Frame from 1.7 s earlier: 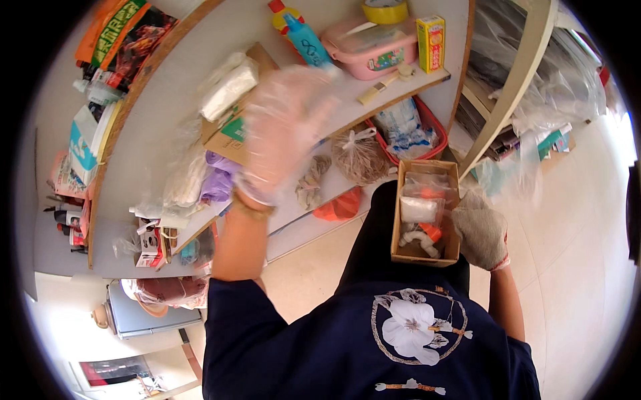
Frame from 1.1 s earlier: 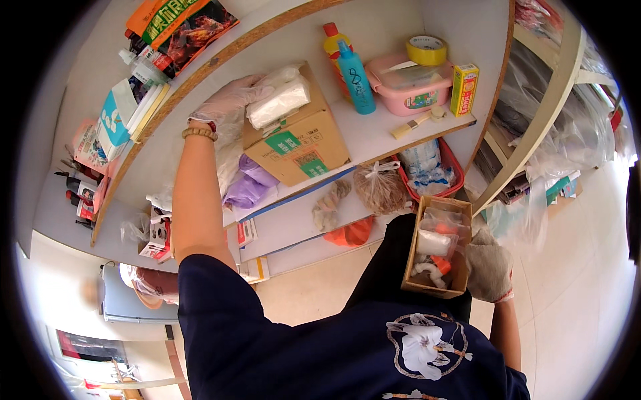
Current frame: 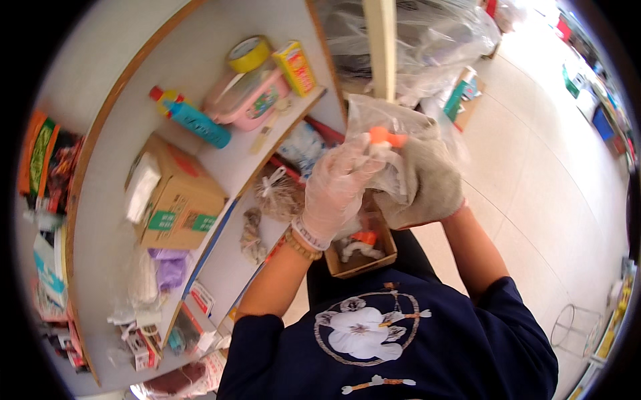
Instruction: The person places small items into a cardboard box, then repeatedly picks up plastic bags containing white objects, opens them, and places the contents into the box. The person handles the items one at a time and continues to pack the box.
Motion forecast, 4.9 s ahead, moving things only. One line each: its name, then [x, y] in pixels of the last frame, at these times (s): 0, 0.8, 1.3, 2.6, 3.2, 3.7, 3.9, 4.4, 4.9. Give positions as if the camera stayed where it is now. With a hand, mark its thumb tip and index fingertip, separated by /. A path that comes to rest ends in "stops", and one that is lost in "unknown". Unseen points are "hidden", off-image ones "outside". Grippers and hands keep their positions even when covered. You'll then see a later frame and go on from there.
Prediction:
clear plastic bag with white and orange faucet: [383, 150] [375, 166] [383, 205] [372, 194] [357, 177] [372, 162] [376, 178] [380, 191] [378, 162]
gray cloth with red trim: [426, 182] [444, 159] [416, 170] [418, 178] [429, 180] [418, 177] [423, 177] stops
left hand: [360, 175]/[372, 153] [379, 169]/[362, 159] [398, 186]/[377, 157] [380, 139]/[371, 141] [336, 129]/[337, 133] [334, 124]/[340, 129] [374, 131]/[357, 134] [375, 139]/[367, 150] [339, 121]/[352, 136]
right hand: [394, 190]/[391, 155] [433, 138]/[438, 127] [389, 181]/[378, 159] [385, 177]/[373, 158] [402, 182]/[394, 167] [388, 176]/[391, 156] [388, 172]/[389, 163] [399, 180]/[392, 166] [404, 177]/[401, 155]

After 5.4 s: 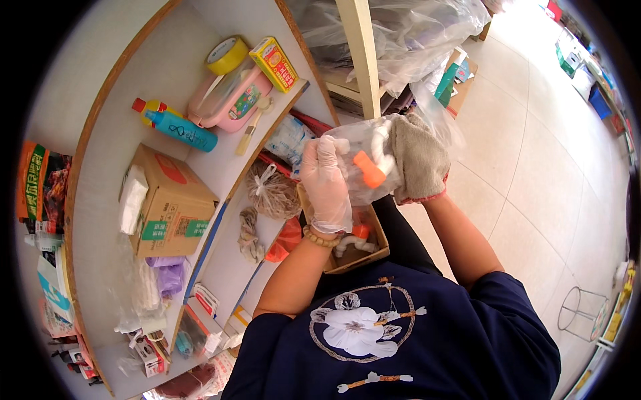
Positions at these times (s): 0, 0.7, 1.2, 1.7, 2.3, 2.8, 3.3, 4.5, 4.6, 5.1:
clear plastic bag with white and orange faucet: [367, 163] [369, 171] [345, 185] [379, 180] [380, 169] [382, 171] [372, 166] [360, 143] [363, 144] [360, 154]
gray cloth with red trim: [419, 160] [411, 166] [422, 167] [424, 166] [430, 158] [448, 140] [441, 163] [413, 149] [418, 149] [417, 158]
left hand: [322, 138]/[340, 146] [345, 177]/[372, 167] [332, 149]/[338, 143] [381, 142]/[372, 143] [374, 159]/[370, 156] [371, 139]/[364, 158] [356, 117]/[354, 128] [305, 126]/[328, 131] [304, 123]/[329, 128] [355, 110]/[354, 120]
right hand: [390, 141]/[393, 134] [386, 147]/[391, 148] [400, 186]/[405, 149] [388, 169]/[387, 147] [406, 138]/[407, 134] [431, 135]/[420, 128] [411, 157]/[392, 138] [395, 127]/[399, 117] [395, 129]/[397, 119] [382, 141]/[379, 135]

